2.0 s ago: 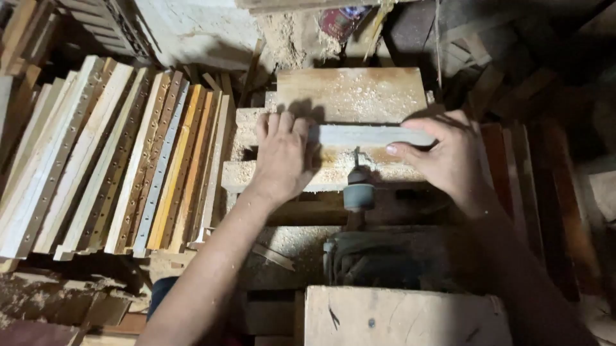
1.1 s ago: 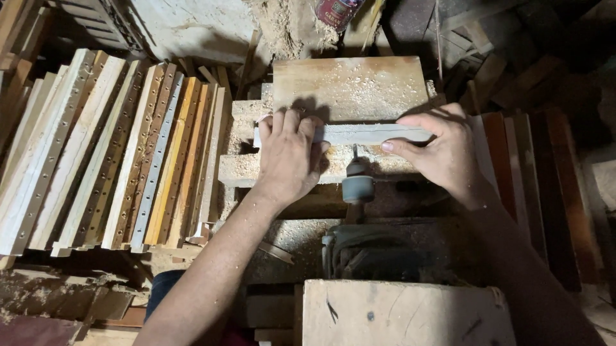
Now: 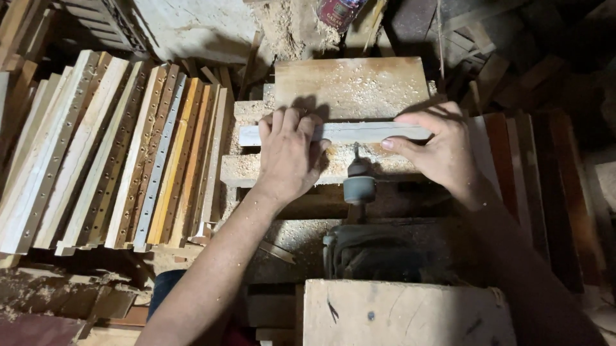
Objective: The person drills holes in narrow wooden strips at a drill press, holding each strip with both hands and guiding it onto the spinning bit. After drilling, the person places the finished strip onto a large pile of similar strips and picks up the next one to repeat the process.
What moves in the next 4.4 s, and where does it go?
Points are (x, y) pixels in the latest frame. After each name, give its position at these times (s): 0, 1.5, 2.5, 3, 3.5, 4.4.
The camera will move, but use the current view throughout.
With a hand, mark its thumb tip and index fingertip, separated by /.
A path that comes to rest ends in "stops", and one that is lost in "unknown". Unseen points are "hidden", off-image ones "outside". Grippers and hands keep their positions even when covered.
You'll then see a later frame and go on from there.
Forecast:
pale narrow wooden strip with a pencil line: (342, 133) (322, 134) (311, 127) (305, 134) (305, 137) (289, 132)
right hand: (386, 142)/(398, 120) (377, 144)/(388, 122) (383, 139)/(390, 113) (377, 142)/(385, 120) (379, 145)/(386, 124) (367, 143)/(374, 120)

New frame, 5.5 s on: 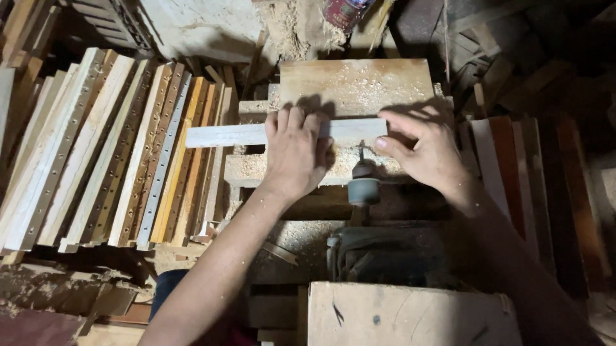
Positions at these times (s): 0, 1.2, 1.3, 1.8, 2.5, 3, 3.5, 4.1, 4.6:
pale narrow wooden strip with a pencil line: (287, 133) (278, 139) (278, 139) (278, 139) (298, 101) (416, 127) (442, 128) (442, 133) (444, 135)
left hand: (328, 148)/(317, 130) (337, 152)/(328, 132) (336, 152)/(327, 133) (336, 154)/(328, 132) (252, 85)/(255, 83) (320, 143)/(318, 126) (343, 149)/(343, 129) (347, 152)/(344, 135) (347, 151)/(344, 136)
right hand: (379, 139)/(380, 111) (373, 148)/(374, 126) (375, 146)/(374, 127) (374, 149)/(376, 128) (373, 140)/(398, 82) (395, 141)/(396, 111) (398, 139)/(405, 120) (399, 144)/(409, 125) (399, 146)/(411, 125)

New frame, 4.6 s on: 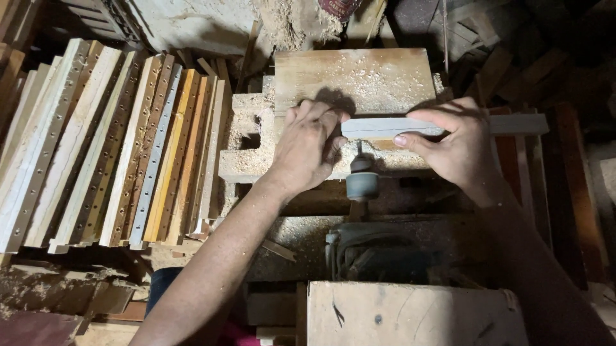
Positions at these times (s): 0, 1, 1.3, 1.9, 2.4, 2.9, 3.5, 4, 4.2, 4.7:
pale narrow wooden strip with a pencil line: (444, 126) (440, 122) (430, 124) (429, 125) (429, 126) (410, 119) (408, 124) stops
left hand: (345, 144)/(341, 129) (344, 141)/(338, 125) (339, 141)/(330, 123) (343, 141)/(334, 130) (343, 143)/(333, 129) (324, 141)/(317, 120) (322, 145)/(313, 128) (324, 144)/(316, 130) stops
right hand: (398, 138)/(409, 116) (394, 136)/(405, 116) (382, 135)/(395, 114) (380, 139)/(393, 117) (381, 141)/(393, 119) (389, 138)/(402, 108) (402, 133)/(414, 114) (401, 136)/(414, 118) stops

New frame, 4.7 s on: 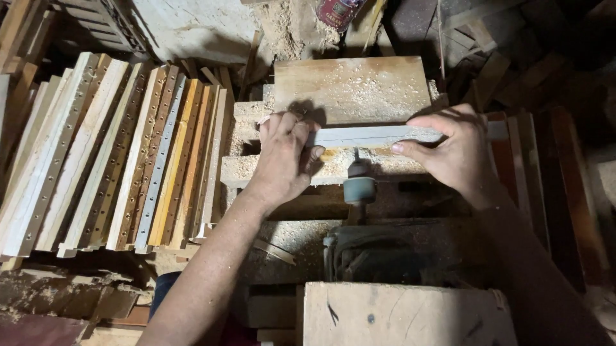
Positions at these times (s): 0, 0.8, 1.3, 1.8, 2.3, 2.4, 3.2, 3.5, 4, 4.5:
pale narrow wooden strip with a pencil line: (404, 135) (388, 132) (388, 134) (380, 129) (374, 131) (376, 131) (374, 136) (371, 126) (357, 132) (357, 135)
left hand: (321, 155)/(313, 140) (328, 150)/(314, 135) (328, 155)/(314, 135) (321, 152)/(309, 133) (325, 152)/(314, 132) (325, 152)/(314, 133) (326, 154)/(313, 138) (318, 152)/(305, 129) (326, 153)/(315, 131) (327, 153)/(315, 135)
right hand: (397, 146)/(409, 126) (379, 143)/(393, 124) (379, 147)/(393, 127) (389, 144)/(400, 120) (395, 140)/(407, 120) (394, 141)/(406, 121) (393, 147)/(408, 128) (395, 139)/(407, 116) (389, 146)/(404, 123) (392, 147)/(405, 126)

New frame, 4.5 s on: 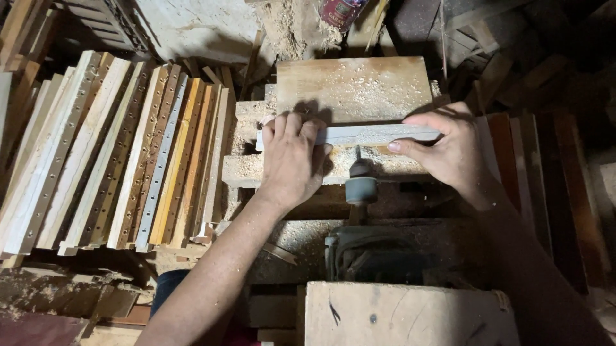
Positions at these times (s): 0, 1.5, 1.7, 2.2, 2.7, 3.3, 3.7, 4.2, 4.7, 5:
pale narrow wooden strip with a pencil line: (359, 135) (342, 135) (342, 136) (341, 132) (325, 132) (324, 136) (324, 134) (306, 133) stops
right hand: (394, 146)/(407, 125) (383, 144)/(391, 124) (382, 147)/(392, 125) (385, 142)/(395, 118) (377, 143)/(387, 120) (379, 147)/(389, 126) (379, 145)/(389, 122) (378, 140)/(386, 118) (377, 143)/(385, 123) (379, 145)/(386, 124)

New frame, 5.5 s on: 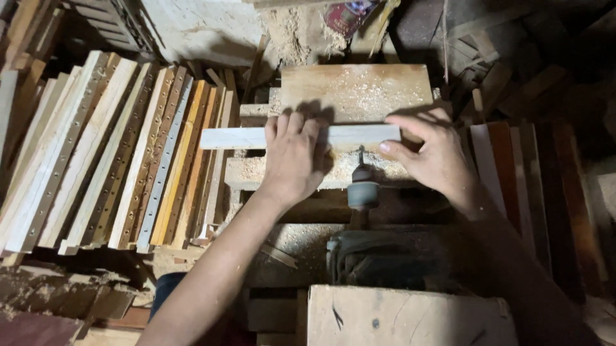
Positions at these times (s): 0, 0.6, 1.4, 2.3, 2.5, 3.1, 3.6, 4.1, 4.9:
pale narrow wooden strip with a pencil line: (300, 136) (291, 141) (290, 143) (276, 141) (276, 142) (276, 143) (276, 141) (294, 127) (81, 148)
left hand: (326, 157)/(318, 136) (330, 165)/(326, 138) (335, 159)/(327, 140) (337, 154)/(329, 136) (337, 157)/(328, 139) (336, 160)/(328, 140) (338, 155)/(331, 138) (279, 163)/(258, 146) (80, 200)/(60, 191)
right hand: (384, 149)/(389, 123) (373, 151)/(380, 130) (376, 153)/(383, 130) (373, 150)/(374, 132) (375, 152)/(373, 133) (374, 155)/(374, 137) (375, 151)/(374, 133) (407, 134)/(407, 121) (80, 103)/(115, 111)

